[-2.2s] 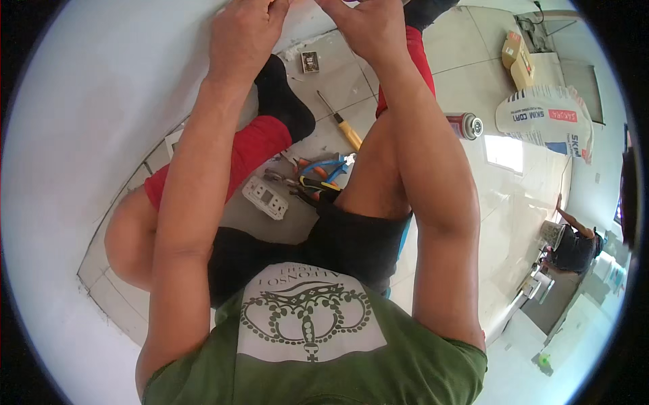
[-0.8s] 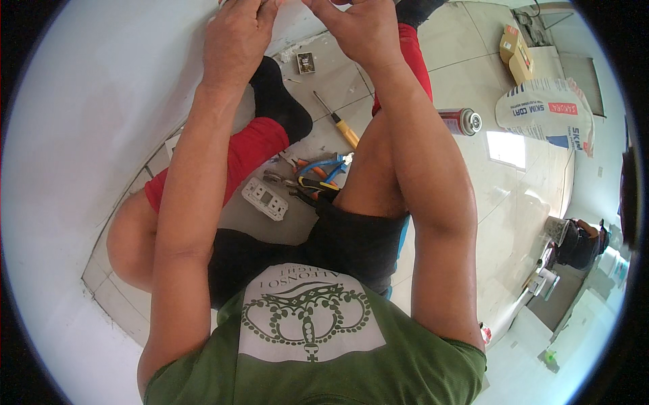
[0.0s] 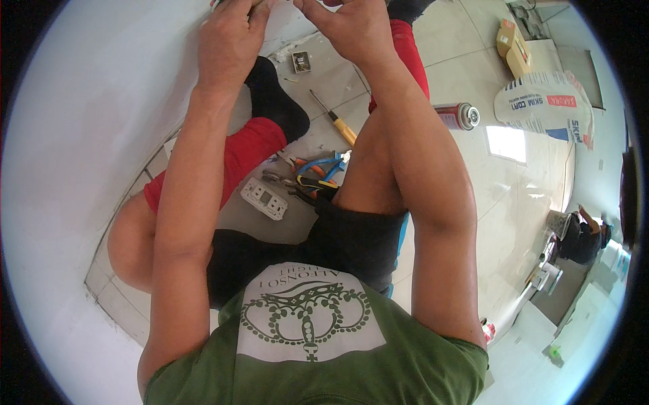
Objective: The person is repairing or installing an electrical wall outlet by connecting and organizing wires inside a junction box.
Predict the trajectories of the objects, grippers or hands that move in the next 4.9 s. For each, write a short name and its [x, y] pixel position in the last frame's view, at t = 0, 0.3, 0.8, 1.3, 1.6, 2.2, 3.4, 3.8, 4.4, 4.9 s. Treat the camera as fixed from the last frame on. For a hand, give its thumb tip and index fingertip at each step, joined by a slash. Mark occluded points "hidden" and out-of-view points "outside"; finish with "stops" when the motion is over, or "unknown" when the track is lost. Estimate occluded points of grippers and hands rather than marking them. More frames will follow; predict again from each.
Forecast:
left hand: [273, 0]/outside [319, 37]/[310, 35] [323, 47]/[314, 48] [279, 1]/[286, 1] outside outside outside [262, 2]/outside [256, 1]/outside [244, 5]/outside
right hand: outside outside outside outside outside outside outside/[279, 1] outside outside outside

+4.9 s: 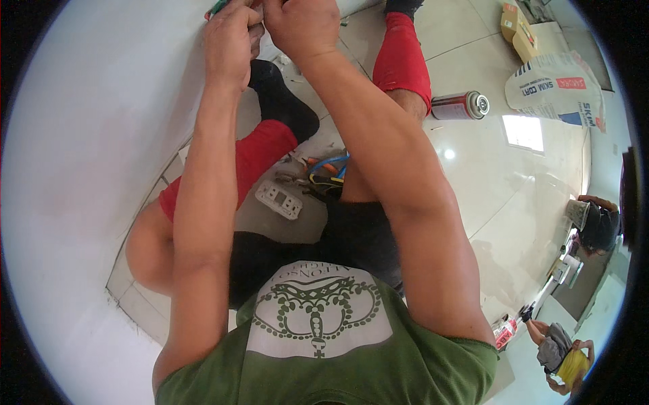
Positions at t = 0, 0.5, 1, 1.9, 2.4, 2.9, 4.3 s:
thin metal screw: hidden hidden hidden hidden [399, 61] [387, 59] [381, 76]
left hand: [243, 14]/outside [254, 13]/outside [256, 8]/outside [360, 62]/[370, 54] [384, 60]/[386, 55] [378, 67]/[377, 52] [374, 68]/[368, 79]
right hand: outside outside outside [419, 62]/[414, 60] [403, 68]/[403, 68] [391, 68]/[383, 68] [386, 82]/[393, 78]

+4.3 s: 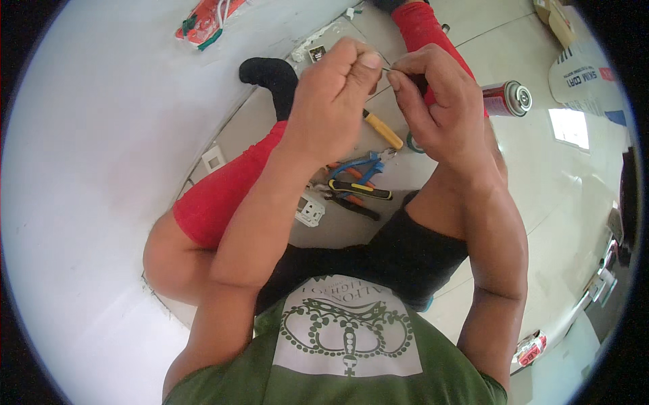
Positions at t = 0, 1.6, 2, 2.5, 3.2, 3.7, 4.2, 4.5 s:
thin metal screw: [386, 69] [394, 56] [388, 67] [393, 71] [393, 71] [396, 68] [394, 66] [384, 68]
left hand: [375, 60]/[373, 74] [334, 31]/[339, 23] [223, 3]/outside outside outside outside outside outside
right hand: [392, 77]/[401, 71] [400, 68]/[406, 60] [398, 75]/[401, 69] [402, 82]/[404, 72] [402, 83]/[405, 74] [407, 80]/[409, 73] [402, 76]/[405, 69] [394, 79]/[397, 71]

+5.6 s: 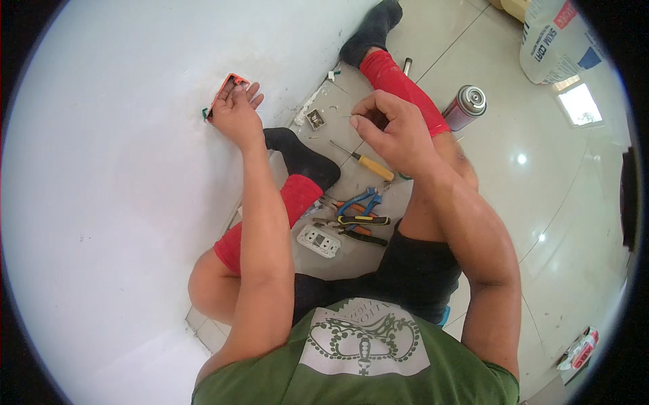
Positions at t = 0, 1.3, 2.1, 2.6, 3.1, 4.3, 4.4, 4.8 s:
left hand: [240, 86]/[237, 82] [242, 84]/[238, 80] [232, 89]/[231, 83] [236, 85]/[234, 81] [231, 82]/[230, 85] [243, 100]/[238, 93] [246, 103]/[242, 94] [250, 102]/[241, 93]

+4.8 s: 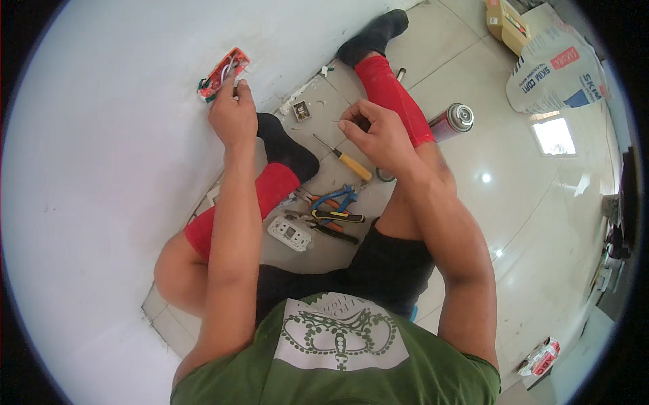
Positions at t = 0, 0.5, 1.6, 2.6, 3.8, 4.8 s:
yellow-handled screwdriver: [344, 158] [344, 158] [344, 158] [344, 158] [338, 154] [212, 84]
thin metal screw: [337, 120] hidden [338, 135] hidden [343, 127] [349, 130]
left hand: [244, 82]/[236, 71] [243, 79]/[239, 69] [259, 111]/[253, 103] [277, 115]/[275, 106] [361, 174]/[362, 169] [209, 97]/[187, 96]

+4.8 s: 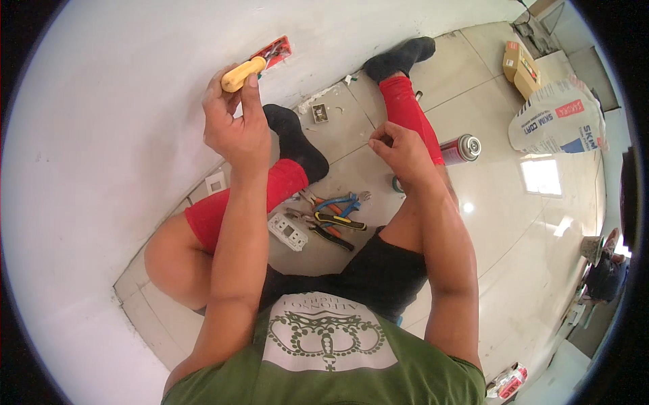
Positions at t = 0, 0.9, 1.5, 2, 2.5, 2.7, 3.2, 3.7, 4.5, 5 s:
yellow-handled screwdriver: [256, 65] [257, 67] [349, 181] stops
orange-handled pliers: [320, 202] [320, 202] [320, 202] [320, 202] hidden hidden hidden [339, 184] [228, 71] [253, 59]
blue-handled cutters: [346, 202] [346, 202] [346, 202] [346, 202] [346, 202] [346, 202] [352, 206] [345, 220] stops
black and yellow utility knife: [341, 221] [341, 221] [341, 221] [341, 221] [341, 221] [341, 221] [344, 219] [355, 229] stops
black-handled pliers: [321, 229] [321, 229] [321, 229] [318, 229] [339, 251] stops
left hand: [253, 77]/[229, 70] [257, 87]/[234, 77] [342, 208]/[337, 188] [341, 250]/[347, 239] [310, 205]/[316, 193] [308, 214]/[314, 202] [323, 213]/[328, 203] [329, 215]/[327, 206] [234, 78]/[242, 59] [255, 71]/[269, 50]
right hand: [373, 143]/[376, 139] [372, 142]/[376, 139] [373, 144]/[379, 141] [369, 146]/[373, 141] [359, 155]/[362, 151] [360, 160]/[363, 157] [363, 160]/[366, 156] [370, 156]/[374, 152] stops

